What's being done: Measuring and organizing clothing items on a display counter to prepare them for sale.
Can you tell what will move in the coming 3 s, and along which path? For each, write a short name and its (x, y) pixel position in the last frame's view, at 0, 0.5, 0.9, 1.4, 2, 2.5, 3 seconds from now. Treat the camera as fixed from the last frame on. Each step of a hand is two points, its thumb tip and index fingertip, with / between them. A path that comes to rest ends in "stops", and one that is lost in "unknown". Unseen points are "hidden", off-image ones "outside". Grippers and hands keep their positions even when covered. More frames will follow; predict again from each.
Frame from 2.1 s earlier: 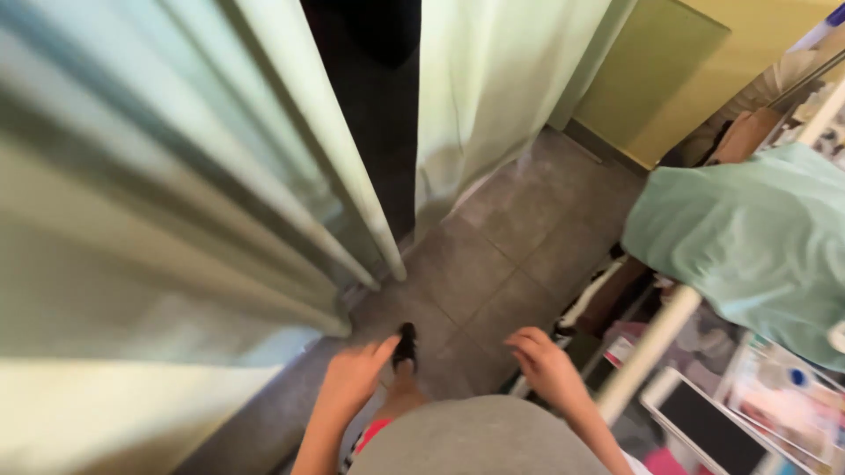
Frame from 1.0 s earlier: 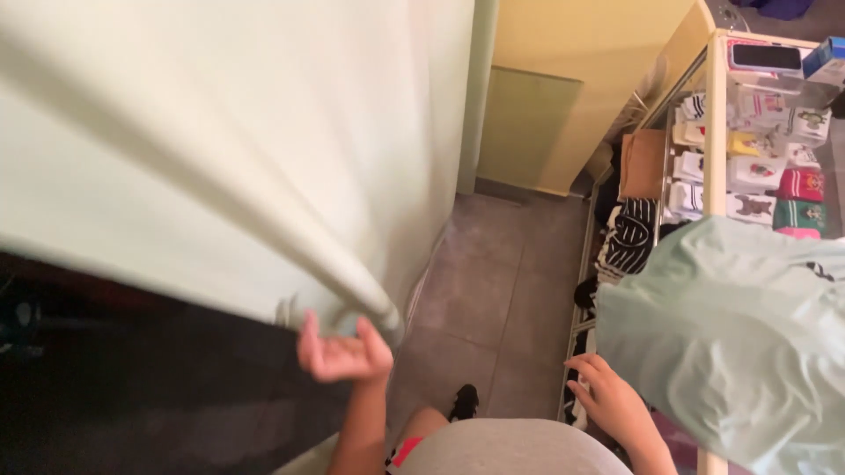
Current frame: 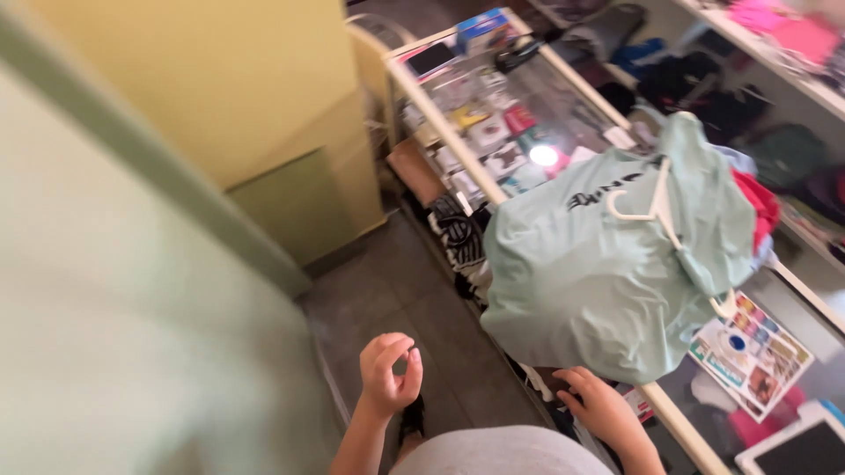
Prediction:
mint green Nike tank top: (614, 257) (614, 257) (614, 257) (624, 247) (580, 75) (387, 35) (370, 110)
white plastic hanger: (664, 214) (664, 214) (664, 214) (705, 167) outside outside outside
left hand: (411, 350)/(411, 344) (494, 291)/(502, 284) (603, 235)/(601, 232) (693, 142)/(688, 160) outside outside outside
right hand: (559, 393)/(554, 375) (568, 441)/(570, 426) (606, 444)/(609, 428) (671, 341)/(668, 330) (647, 317)/(647, 303) (583, 172)/(605, 156) (511, 172)/(519, 160)

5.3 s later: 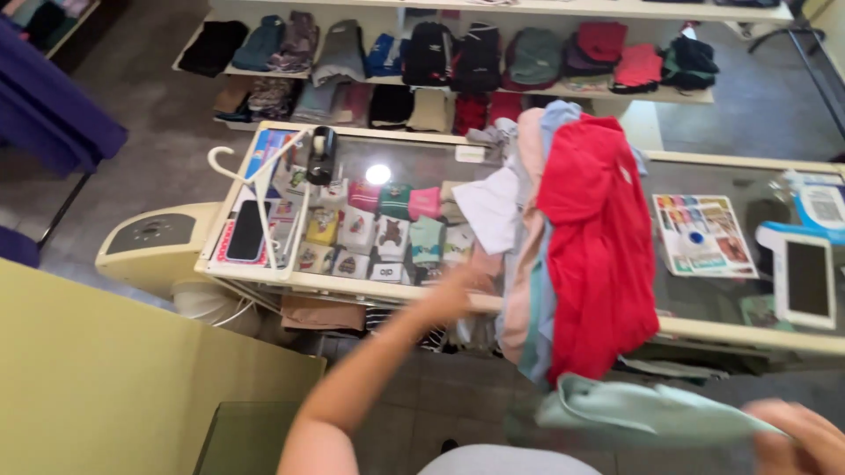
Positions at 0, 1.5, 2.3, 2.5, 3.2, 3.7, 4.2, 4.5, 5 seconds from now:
mint green Nike tank top: (647, 416) (658, 435) (650, 435) (656, 418) (638, 271) (557, 244) stops
roll of white labels with blue core: (695, 239) (695, 239) (695, 239) (695, 239) (695, 239) (695, 239) (693, 248) (702, 237) (608, 284)
left hand: (474, 298)/(467, 287) outside (715, 440)/(710, 444) (599, 403)/(603, 401) (538, 134)/(527, 116) (523, 132)/(511, 115) (536, 223)/(537, 212) (561, 290)/(567, 279) (624, 329)/(597, 282)
right hand: (757, 422)/(739, 409) outside (732, 448)/(746, 438) (835, 430)/(827, 415) outside (714, 181)/(715, 173) (680, 265)/(690, 256) (693, 255)/(698, 253) (621, 296)/(612, 288)

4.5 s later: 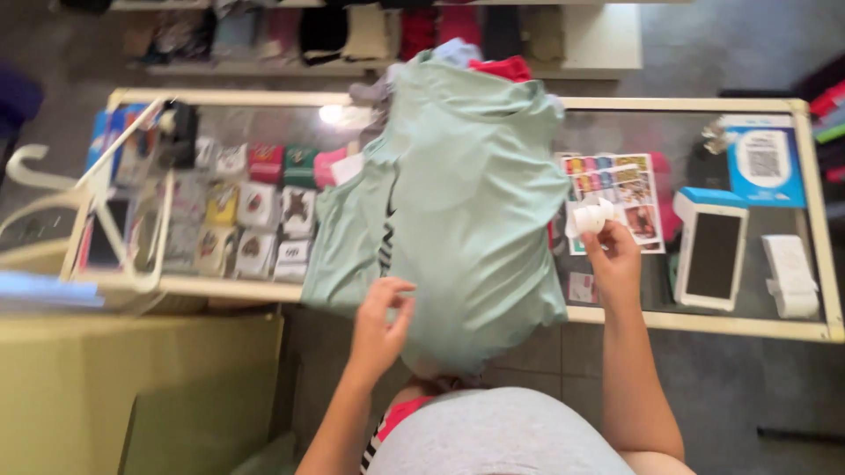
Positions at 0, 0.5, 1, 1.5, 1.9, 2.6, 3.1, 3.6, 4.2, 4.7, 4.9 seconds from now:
roll of white labels with blue core: (593, 216) (452, 298) (318, 206) (276, 148) (281, 153) (290, 159) (290, 159) (290, 159) (290, 159) (290, 159) (288, 148)
thin white pen: hidden hidden hidden hidden hidden hidden (113, 238) (141, 230) (117, 233) (58, 254) (95, 233)
left hand: (411, 300)/(416, 288) (445, 363)/(414, 313) (248, 294)/(251, 290) (215, 220)/(218, 216) (224, 218)/(225, 213) (200, 221)/(196, 214) (105, 250)/(108, 242) (172, 242)/(163, 247) (129, 257)/(133, 255) (84, 252)/(66, 252) (146, 223)/(127, 222)
right hand: (585, 235)/(591, 232) (468, 309)/(464, 297) (349, 209)/(353, 217) (294, 161)/(301, 155) (288, 172)/(292, 153) (229, 235)/(218, 222) (233, 235)/(220, 224) (236, 235)/(221, 224) (239, 235)/(224, 224) (237, 228)/(231, 211) (247, 199)/(242, 181)

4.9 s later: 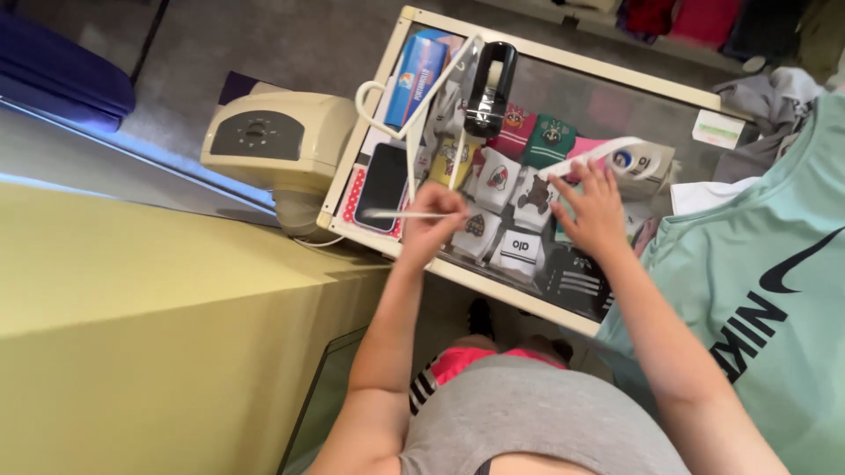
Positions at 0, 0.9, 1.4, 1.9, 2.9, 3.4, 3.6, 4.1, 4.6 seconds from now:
thin white pen: (416, 214) (530, 167) (533, 167) (534, 166) (528, 168) (536, 169) (539, 174) (546, 189) (543, 190)
left hand: (467, 215)/(450, 210) (566, 156)/(554, 158) (563, 158)/(551, 161) (561, 158)/(552, 160) (555, 159)/(544, 162) (563, 160)/(552, 162) (567, 166)/(557, 168) (570, 180)/(561, 183) (570, 180)/(559, 184)
right hand: (549, 204)/(547, 179) (566, 193)/(566, 168) (566, 194)/(565, 167) (565, 195)/(564, 168) (564, 196)/(565, 167) (564, 196)/(573, 168) (568, 193)/(573, 176) (570, 190)/(578, 187) (570, 187)/(580, 171)

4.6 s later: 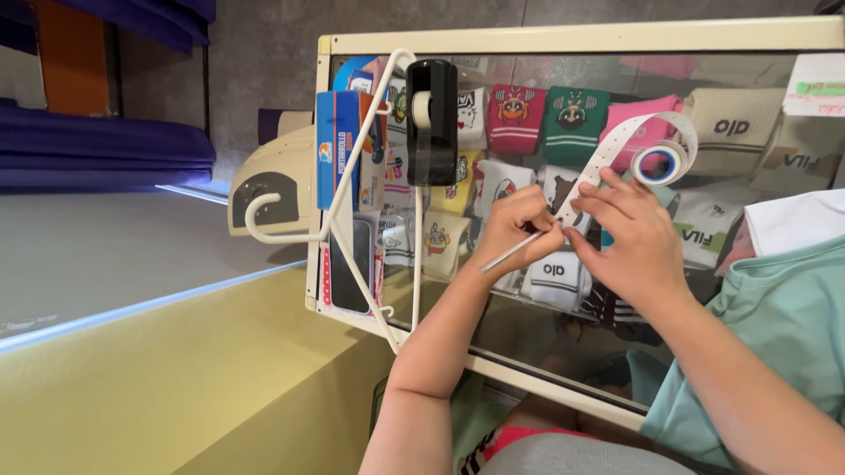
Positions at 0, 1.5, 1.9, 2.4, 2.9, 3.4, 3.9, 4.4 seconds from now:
thin white pen: (515, 249) (512, 255) (515, 254) (514, 255) (511, 255) (495, 182) (501, 161) (501, 161)
left hand: (558, 222)/(540, 233) (559, 224)/(540, 236) (560, 226)/(542, 239) (560, 227)/(542, 240) (562, 227)/(543, 240) (521, 195)/(491, 166) (534, 204)/(524, 187) (560, 220)/(564, 215)

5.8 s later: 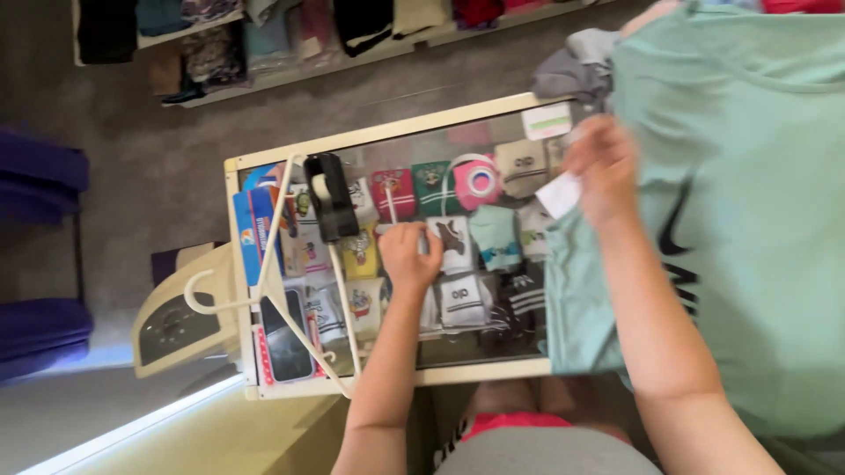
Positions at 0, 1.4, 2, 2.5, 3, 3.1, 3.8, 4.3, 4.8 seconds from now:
mint green Nike tank top: (726, 218) (726, 218) (729, 244) (728, 268) (735, 253) (736, 249) (728, 238) (734, 233) (731, 244)
small white label sticker: hidden outside (697, 330) (761, 294) (824, 198) (834, 175) (819, 131) (815, 142) (799, 152)
left hand: (427, 233)/(426, 229) (840, 308)/(830, 312) (694, 335)/(694, 343) (757, 296)/(746, 300) (826, 195)/(805, 196) (837, 170)/(816, 170) (809, 129)/(799, 130) (824, 136)/(836, 91) (722, 158)/(724, 116)
right hand: (575, 144)/(588, 144) outside (844, 94)/(843, 104) (802, 230)/(814, 210) outside outside (839, 109)/(838, 96) (808, 146)/(828, 103) (840, 179)/outside

